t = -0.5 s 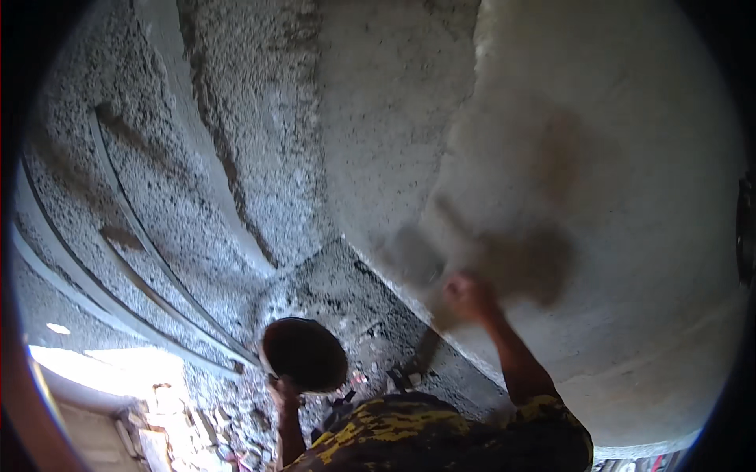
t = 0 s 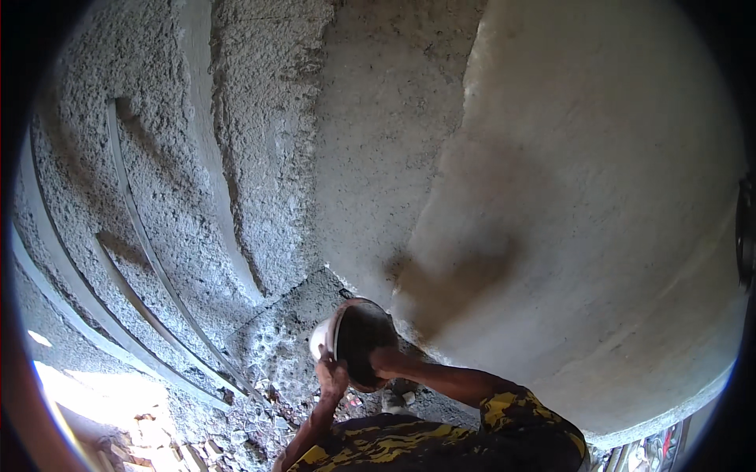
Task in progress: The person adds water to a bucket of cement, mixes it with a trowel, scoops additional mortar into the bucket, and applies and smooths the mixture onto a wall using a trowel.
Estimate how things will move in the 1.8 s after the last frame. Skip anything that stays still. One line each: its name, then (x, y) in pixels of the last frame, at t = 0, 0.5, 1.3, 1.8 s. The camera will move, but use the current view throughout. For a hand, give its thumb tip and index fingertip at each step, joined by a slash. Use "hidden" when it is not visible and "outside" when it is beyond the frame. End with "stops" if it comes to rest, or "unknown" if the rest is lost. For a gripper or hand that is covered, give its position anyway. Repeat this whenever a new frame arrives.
small round mortar bucket: (353, 342) (273, 362) (270, 369) (327, 334)
metal trowel: (346, 299) (266, 334) (342, 337) (383, 335)
left hand: (339, 358)/(334, 344) (257, 389)/(256, 382) (260, 388)/(258, 387) (304, 349)/(301, 341)
right hand: (376, 368)/(377, 363) (298, 348)/(300, 346) (445, 400)/(448, 401) (393, 364)/(401, 361)

